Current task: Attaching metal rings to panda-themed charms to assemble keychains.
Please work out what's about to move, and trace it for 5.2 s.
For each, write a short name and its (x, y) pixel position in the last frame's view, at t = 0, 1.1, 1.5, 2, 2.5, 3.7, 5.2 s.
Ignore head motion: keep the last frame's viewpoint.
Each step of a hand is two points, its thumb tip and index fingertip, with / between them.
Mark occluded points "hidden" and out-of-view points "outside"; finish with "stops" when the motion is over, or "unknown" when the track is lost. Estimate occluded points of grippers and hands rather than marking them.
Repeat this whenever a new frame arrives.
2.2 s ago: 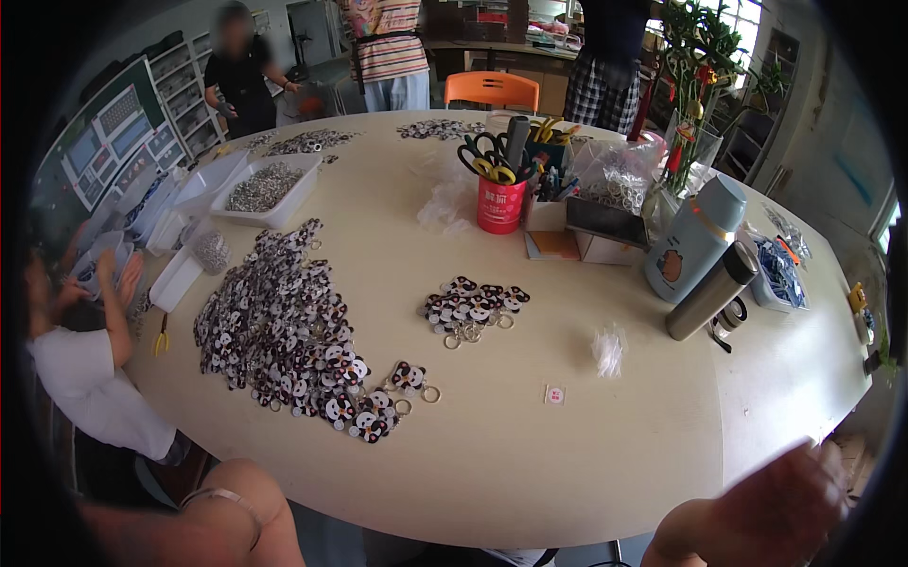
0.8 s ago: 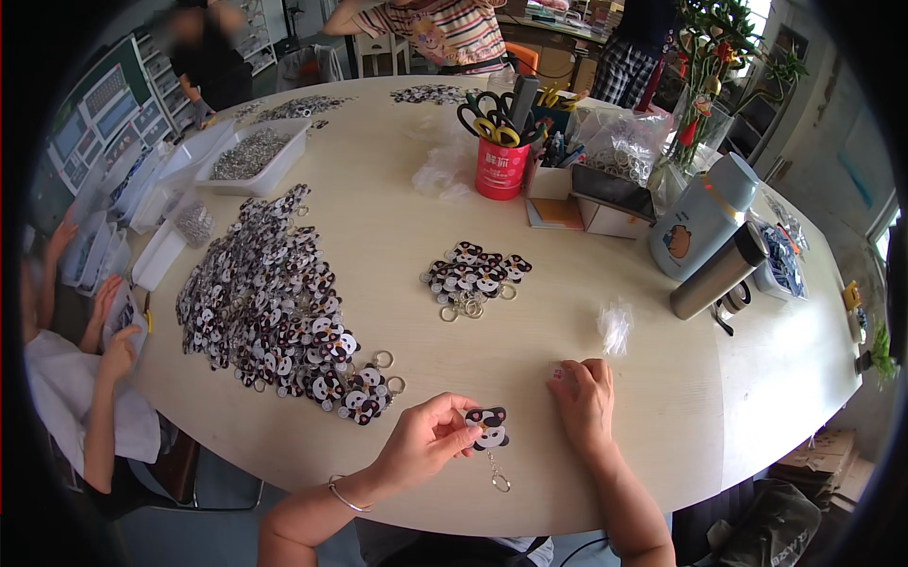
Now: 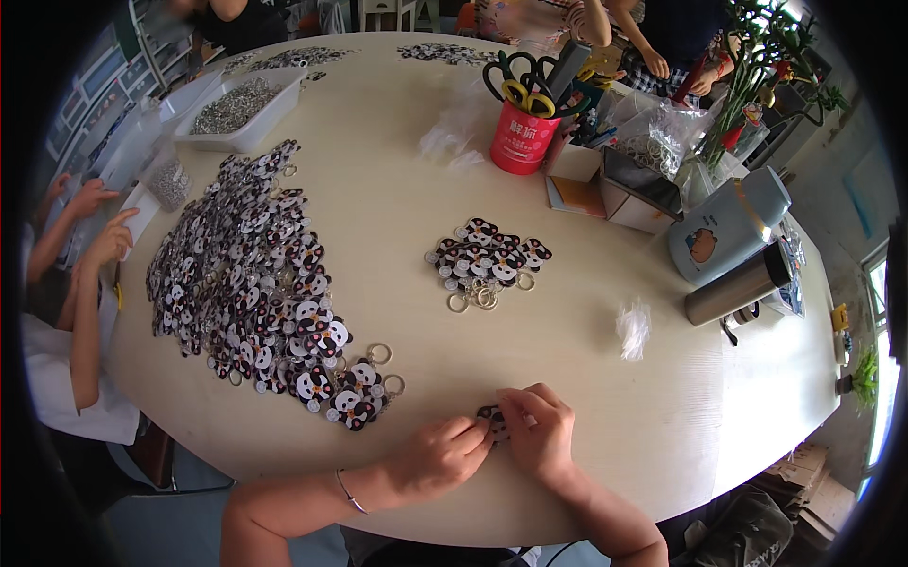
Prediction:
panda keychain: (492, 420) (485, 420) (484, 420) (485, 421) (495, 423) (489, 429) (437, 221)
left hand: (474, 452)/(487, 435) (476, 465)/(479, 453) (477, 459)/(480, 451) (477, 459)/(479, 453) (474, 458)/(478, 452) (478, 384)/(506, 413) (367, 420)/(354, 393)
right hand: (505, 405)/(504, 397) (503, 429)/(496, 410) (502, 426)/(492, 404) (503, 427)/(489, 408) (514, 404)/(513, 397) (493, 414)/(494, 396) (617, 347)/(620, 342)

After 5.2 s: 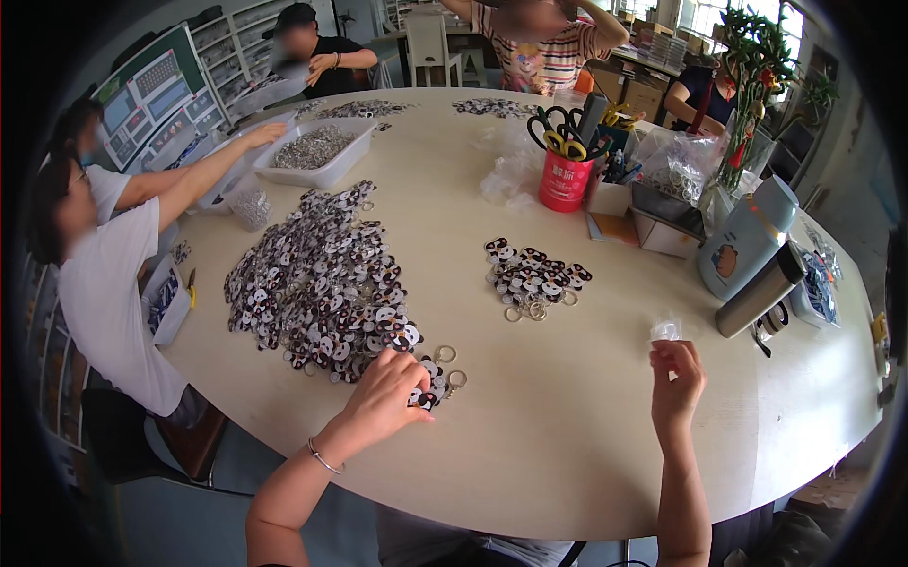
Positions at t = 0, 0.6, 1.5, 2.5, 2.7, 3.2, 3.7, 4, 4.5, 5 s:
panda keychain: (423, 398) (529, 409) (542, 416) (537, 416) (541, 414) (543, 423) (544, 423) (540, 420) stops
small clear sticker film: (663, 333) (587, 388) hidden hidden hidden (558, 410) (561, 418) (557, 417) hidden hidden
left hand: (430, 417)/(422, 390) (534, 444)/(535, 406) (522, 471)/(523, 464) (525, 470)/(525, 464) (525, 470)/(524, 464) (524, 469)/(529, 460) (524, 469)/(536, 454) (528, 463)/(530, 456) (526, 467)/(526, 460) (524, 468)/(524, 462)
right hand: (654, 353)/(656, 348) (583, 393)/(590, 383) (548, 443)/(539, 420) (549, 433)/(543, 416) (549, 442)/(539, 418) (560, 413)/(557, 398) (558, 421)/(557, 406) (559, 424)/(556, 412) (552, 434)/(542, 414) (543, 445)/(538, 413)

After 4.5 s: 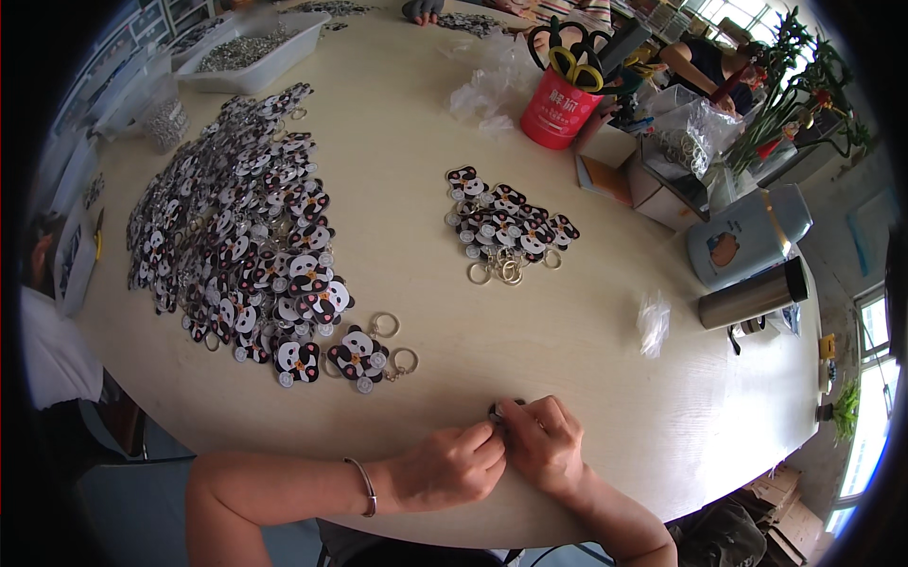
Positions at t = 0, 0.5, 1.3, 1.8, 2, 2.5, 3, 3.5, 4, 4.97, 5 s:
panda keychain: (501, 414) (502, 411) (505, 418) (505, 420) (506, 420) (504, 415) (504, 408) (498, 416) (484, 230) (438, 244) (438, 244)
panda keychain: (359, 356) (359, 356) (359, 356) (359, 356) (359, 356) (359, 356) (359, 356) (359, 356) (386, 397) (449, 478) (450, 482)
left hand: (481, 464)/(482, 456) (480, 466)/(480, 458) (477, 459)/(480, 447) (476, 461)/(484, 448) (476, 460)/(487, 446) (476, 452)/(487, 438) (474, 440)/(491, 429) (499, 369)/(522, 400) (483, 202)/(506, 221) (441, 453)/(454, 438) (447, 458)/(461, 447)
right hand: (512, 423)/(503, 404) (501, 436)/(499, 403) (519, 414)/(516, 397) (515, 413)/(509, 395) (521, 405)/(515, 393) (513, 394)/(514, 383) (507, 400)/(509, 387) (506, 416)/(514, 402) (600, 370)/(610, 373) (648, 340)/(648, 336) (639, 342)/(638, 340)

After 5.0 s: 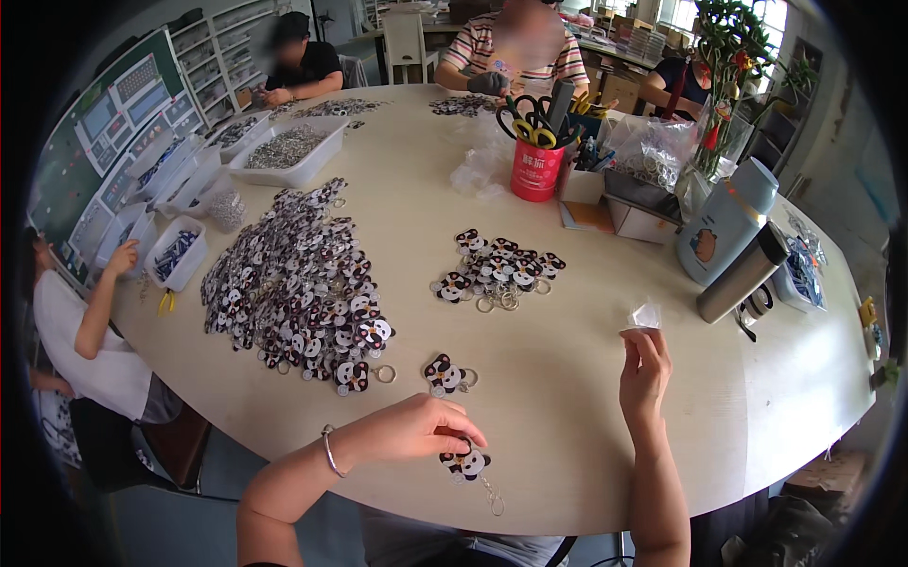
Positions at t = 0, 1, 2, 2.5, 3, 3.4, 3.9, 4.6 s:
panda keychain: (467, 459) (512, 405) (516, 412) (512, 418) (511, 406) (523, 390) (466, 270) (459, 302)
panda keychain: (444, 374) (444, 374) (444, 374) (444, 374) (444, 374) (444, 374) (444, 374) (495, 454)
left hand: (467, 446)/(480, 438) (496, 456)/(507, 438) (495, 458)/(505, 435) (495, 456)/(506, 436) (497, 418)/(504, 395) (506, 349)/(535, 368) (461, 234)/(470, 240) (485, 454)/(481, 444)
right hand: (632, 339)/(629, 336) (523, 425)/(511, 407) (532, 419)/(518, 397) (523, 412)/(514, 399) (515, 404)/(515, 392) (525, 402)/(524, 388) (643, 324)/(647, 322) (647, 323)/(646, 315)

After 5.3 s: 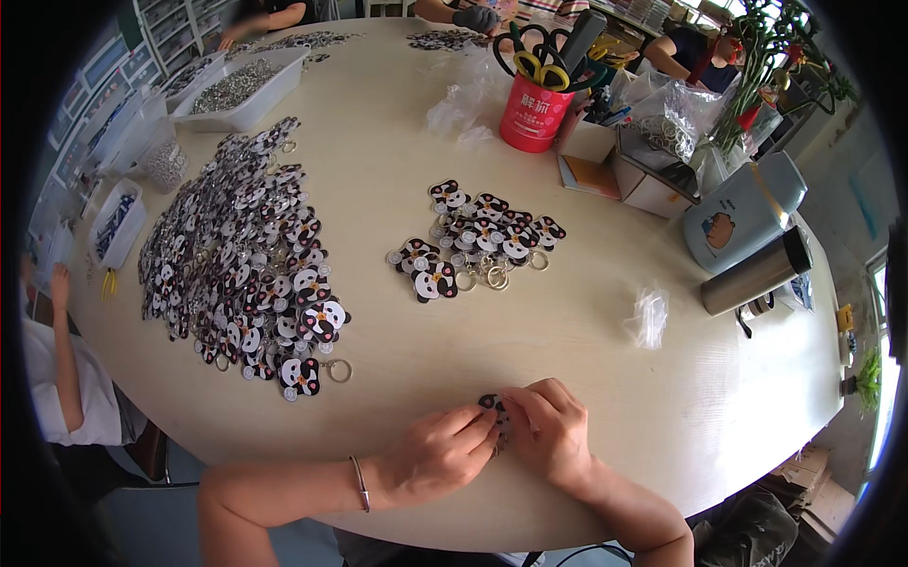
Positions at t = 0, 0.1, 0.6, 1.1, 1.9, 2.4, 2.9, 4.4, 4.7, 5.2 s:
left hand: (479, 449)/(491, 430) (478, 451)/(490, 431) (480, 461)/(487, 437) (480, 463)/(487, 438) (478, 465)/(488, 438) (480, 465)/(487, 440) (478, 459)/(487, 438) (385, 254)/(370, 208) (465, 246)/(437, 196) (518, 227)/(497, 176)
right hand: (510, 403)/(507, 392) (507, 406)/(501, 396) (513, 427)/(501, 397) (516, 426)/(504, 397) (516, 425)/(503, 398) (526, 403)/(514, 392) (512, 408)/(507, 391) (645, 317)/(645, 317) (656, 308)/(659, 303) (644, 313)/(646, 307)

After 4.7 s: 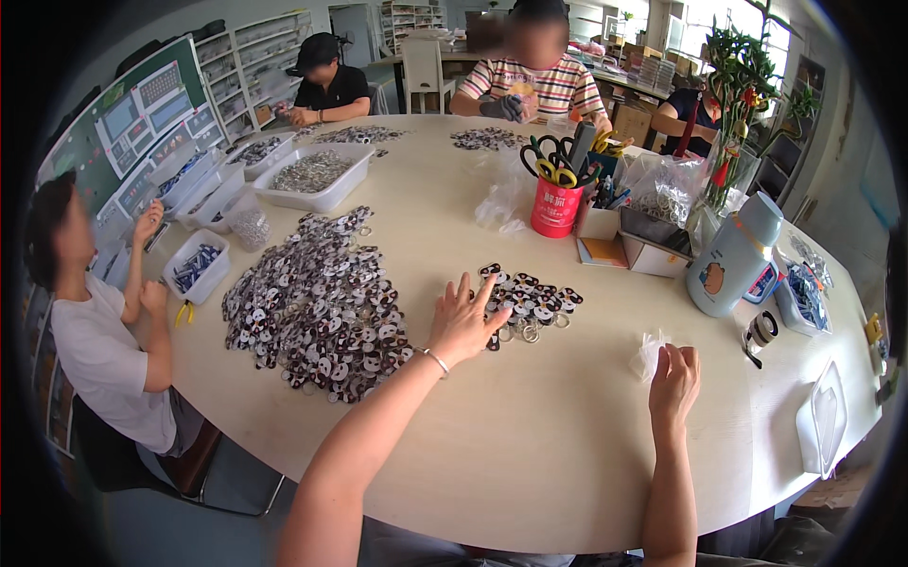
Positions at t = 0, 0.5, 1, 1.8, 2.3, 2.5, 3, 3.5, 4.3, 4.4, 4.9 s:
panda keychain: hidden hidden (376, 417) (515, 442) (520, 441) (524, 441) (527, 444) (527, 445) (522, 452) stops
left hand: (506, 314)/(484, 276) (546, 298)/(529, 260) (404, 369)/(412, 355) (499, 462)/(513, 447) (511, 486)/(516, 473) (513, 492)/(515, 475) stops
right hand: (662, 352)/(665, 348) (651, 357)/(653, 352) (629, 359)/(630, 356) (568, 406)/(571, 392) (528, 445)/(522, 433) (528, 453)/(518, 439) (534, 464)/(520, 440) (532, 456)/(520, 445) (529, 451)/(520, 438) (534, 447)/(526, 432) (531, 447)/(519, 437)

